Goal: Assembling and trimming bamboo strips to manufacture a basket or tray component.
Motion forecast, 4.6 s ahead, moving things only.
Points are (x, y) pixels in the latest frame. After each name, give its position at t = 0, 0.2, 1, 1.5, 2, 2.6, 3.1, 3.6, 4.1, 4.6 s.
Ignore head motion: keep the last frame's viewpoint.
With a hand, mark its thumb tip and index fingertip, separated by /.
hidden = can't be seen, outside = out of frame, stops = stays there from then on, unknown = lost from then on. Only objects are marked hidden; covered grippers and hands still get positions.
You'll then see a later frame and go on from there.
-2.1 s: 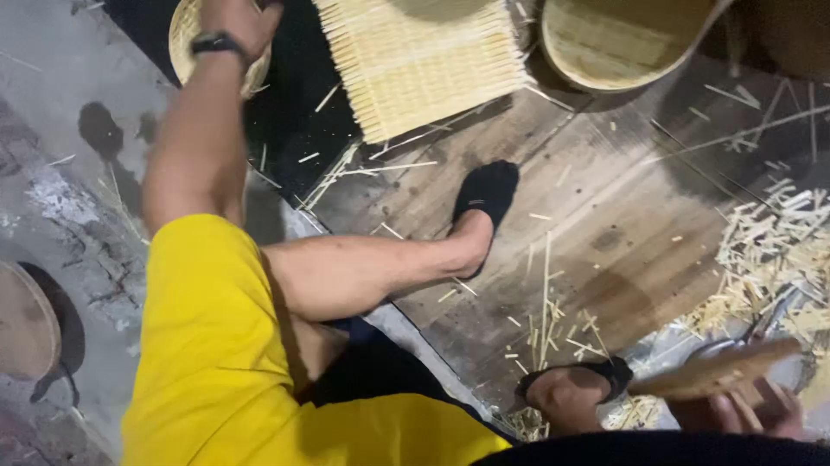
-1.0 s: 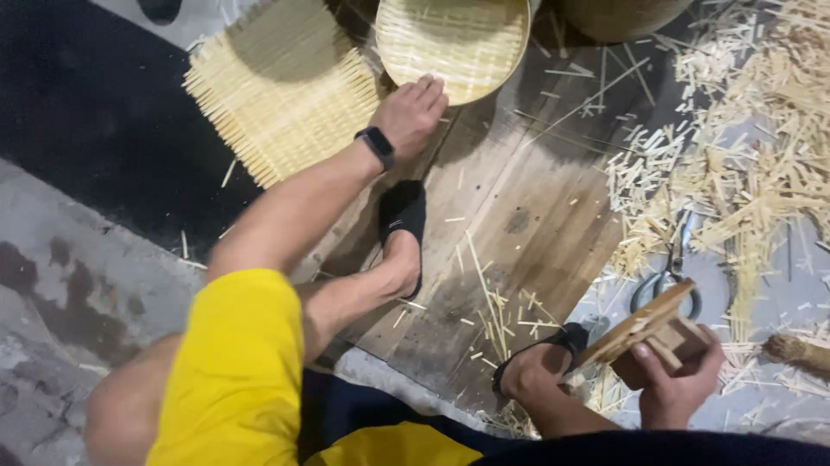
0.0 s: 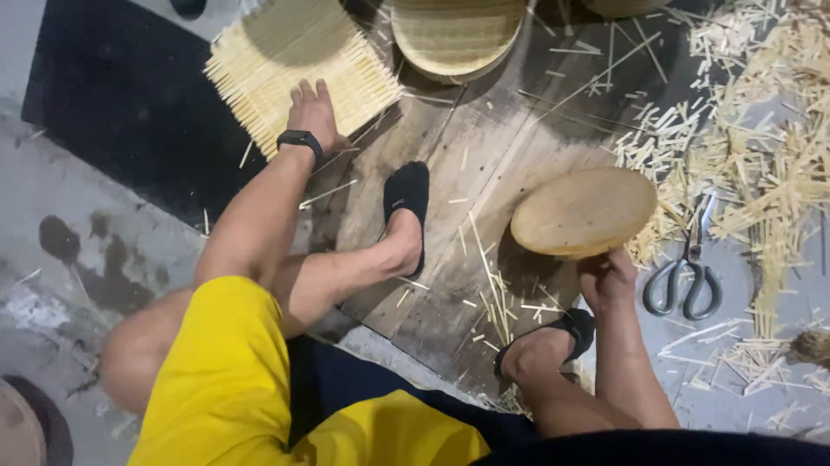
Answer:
round wooden mold with handle: (584, 214) (584, 222) (570, 286) hidden hidden hidden hidden hidden hidden hidden
woven bamboo mat: (302, 67) (293, 78) (583, 178) (578, 224) (579, 232) stops
thin bamboo hoop: hidden hidden hidden hidden hidden hidden hidden hidden outside (767, 386)
left hand: (350, 145)/(324, 90) (331, 143)/(314, 128) (551, 259)/(568, 254) (498, 201)/(489, 190) (486, 193)/(478, 176) (455, 175)/(440, 148) (448, 178)/(435, 154) (445, 176)/(433, 152) (443, 177)/(432, 153) (606, 248)/(609, 231)
right hand: (616, 250)/(606, 239) (658, 275)/(633, 261) (617, 275)/(597, 271) (604, 277)/(612, 267) outside (704, 459)/(721, 453) (720, 465)/(721, 463) outside outside outside

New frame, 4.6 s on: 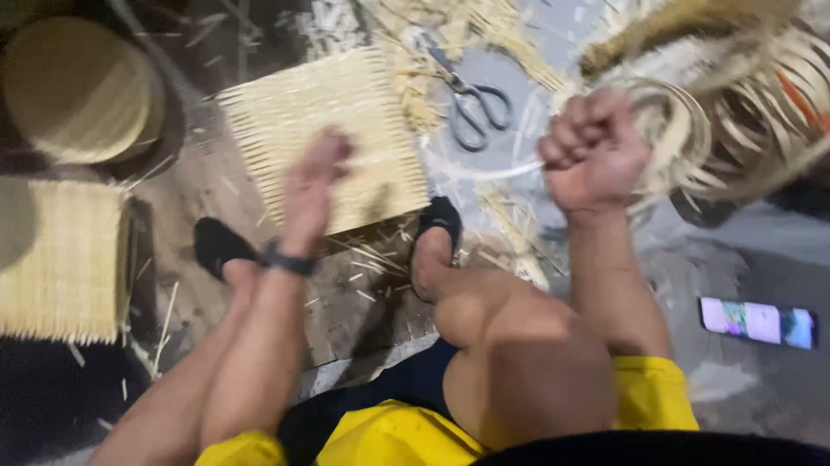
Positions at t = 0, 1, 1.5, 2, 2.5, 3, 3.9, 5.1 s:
woven bamboo mat: (324, 140) (324, 140) (324, 140) (324, 140) (324, 140) (324, 140) (324, 140) (330, 163)
thin bamboo hoop: (499, 123) (403, 190) (370, 223) (289, 130) (321, 143) (329, 152) (346, 159) (331, 161)
left hand: (324, 144)/(328, 127) (293, 141)/(333, 154) (266, 105)/(303, 171) (156, 128)/(201, 121) (235, 156)/(238, 151) (270, 172)/(260, 163) (286, 175)/(280, 172) (300, 95)/(302, 100)
right hand: (639, 94)/(607, 125) (384, 123)/(386, 110) (303, 161)/(298, 149) (350, 161)/(352, 147) (383, 110)/(384, 98) (385, 126)/(386, 117) (400, 130)/(403, 125) (319, 92)/(319, 93)

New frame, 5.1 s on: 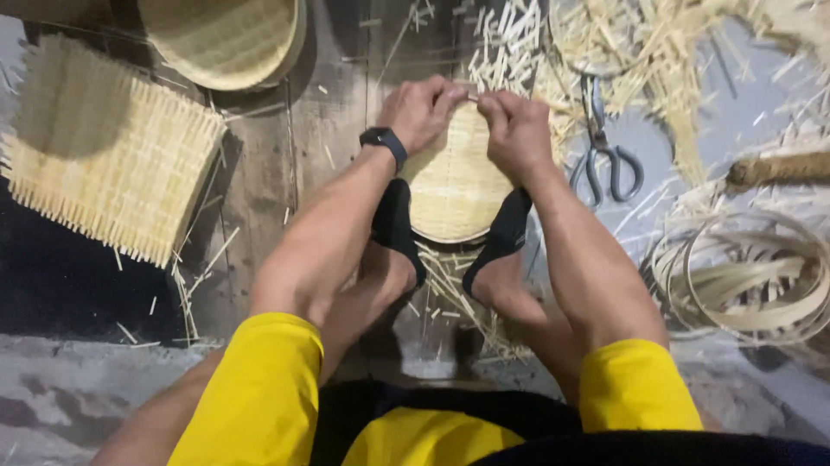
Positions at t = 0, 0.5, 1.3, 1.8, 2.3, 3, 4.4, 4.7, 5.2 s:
round wooden mold with handle: hidden hidden (477, 78) (462, 143) (456, 143) (466, 152) (456, 168) (463, 167) (467, 167)
woven bamboo mat: (456, 171) (454, 152) (515, 119) (492, 137) (475, 139) (485, 151) (467, 171) (476, 170) (481, 172)
thin bamboo hoop: (456, 168) (454, 149) (502, 105) (466, 143) (456, 146) (467, 155) (456, 169) (463, 169) (467, 169)
metal scissors: (599, 142) (599, 142) (599, 142) (599, 142) (599, 142) (599, 142) (567, 221) (548, 186) (550, 165)
thin bamboo hoop: (597, 32) (597, 32) (597, 32) (597, 32) (609, 59) (810, 249) (770, 254) stops
left hand: (459, 92)/(454, 94) (459, 75)/(445, 88) (474, 121)/(456, 99) (469, 187)/(435, 141) (494, 153)/(438, 103) (497, 191)/(468, 128) (492, 182)/(433, 124) (495, 187)/(437, 130) (486, 202)/(465, 126)
right hand: (484, 99)/(482, 99) (496, 75)/(493, 94) (678, 193)/(690, 190) (596, 103)/(596, 86) (609, 132)/(612, 125) (709, 228)/(730, 211) (556, 220)/(579, 211) (557, 194)/(574, 191) (555, 178)/(579, 170)

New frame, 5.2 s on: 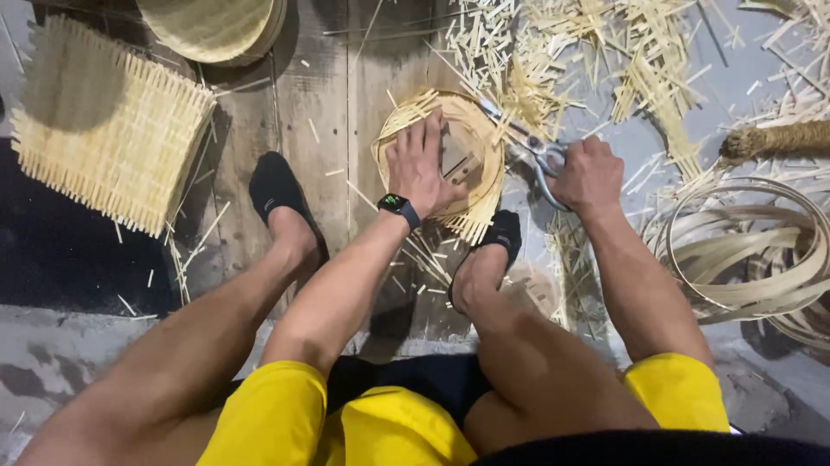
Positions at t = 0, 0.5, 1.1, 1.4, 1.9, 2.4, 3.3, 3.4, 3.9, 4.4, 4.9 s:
metal scissors: (534, 148) (521, 141) (534, 139) (527, 137) (533, 133) (517, 132) (510, 124) (523, 131) (533, 132) (511, 135) (574, 207)
left hand: (463, 188)/(436, 110) (439, 206)/(469, 124) (452, 202)/(449, 116) (435, 205)/(467, 128) (457, 193)/(429, 124) (458, 199)/(416, 121) (460, 199)/(427, 117) (453, 204)/(432, 117) (434, 200)/(457, 126) (421, 184)/(472, 153) (437, 204)/(432, 122)
right hand: (539, 162)/(566, 152) (528, 158)/(562, 146) (540, 154)/(568, 141) (542, 153)/(568, 138) (544, 152)/(570, 138) (523, 154)/(556, 138) (534, 146)/(561, 129) (542, 148)/(566, 136) (540, 152)/(568, 142) (530, 151)/(558, 126) (576, 224)/(587, 221)

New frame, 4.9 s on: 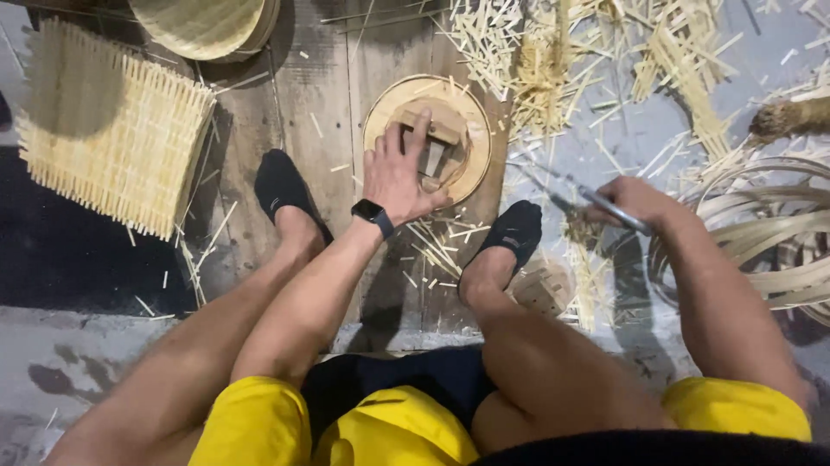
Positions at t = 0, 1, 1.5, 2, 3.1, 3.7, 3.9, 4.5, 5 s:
round wooden mold with handle: (427, 140) (459, 170) (459, 160) (467, 138) (459, 152) (458, 158) (457, 157) (620, 119) (602, 154)
woven bamboo mat: (427, 140) (460, 169) (460, 160) (467, 138) (450, 148) (451, 155) (449, 154) (430, 144) (430, 136)
thin bamboo hoop: (427, 140) (460, 169) (460, 160) (467, 138) (450, 148) (451, 155) (449, 154) (430, 144) (430, 136)
metal scissors: (584, 194) (571, 79) stops
left hand: (439, 197)/(430, 113) (497, 107)/(488, 98) (412, 140)/(408, 141) (415, 167)/(429, 163) (385, 148)/(407, 145) (383, 144)/(406, 161) (382, 143)/(407, 167) (343, 128)/(355, 131) (370, 156)/(366, 154)
right hand: (586, 212)/(598, 209) (516, 154)/(518, 160) (509, 182)/(507, 182) (502, 186)/(498, 190) (448, 182)/(520, 124) (441, 194)/(505, 127) (445, 194)/(508, 128) (618, 140)/(688, 117) (582, 168)/(674, 135)

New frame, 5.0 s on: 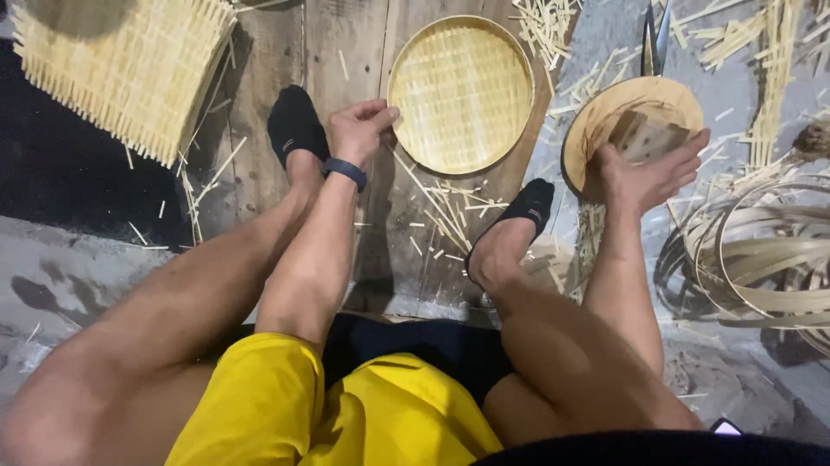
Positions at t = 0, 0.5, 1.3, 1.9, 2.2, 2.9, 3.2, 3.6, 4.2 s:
round wooden mold with handle: (634, 140) (636, 139) (634, 136) (630, 131) (629, 130) (623, 116) (512, 84) (478, 80) (473, 84)
woven bamboo mat: (460, 95) (462, 95) (467, 55) outside outside outside stops
thin bamboo hoop: (460, 95) (462, 95) (467, 55) outside outside outside stops
woven bamboo mat: (123, 65) (123, 65) (123, 65) (123, 65) (123, 65) (123, 65) (123, 65) (111, 18) outside
left hand: (392, 107)/(387, 105) (415, 143)/(407, 145) (478, 161)/(480, 122) outside outside (357, 4)/outside (455, 67)/(457, 56) (200, 84)/(128, 33) (16, 26)/(12, 30)
right hand: (610, 152)/(713, 130) (608, 156)/(712, 128) (601, 146)/(711, 127) (608, 141)/(716, 121) (608, 143)/(717, 121) (627, 143)/(687, 110) (579, 107)/(573, 79) (534, 131)/(529, 129) (565, 119)/(558, 117)

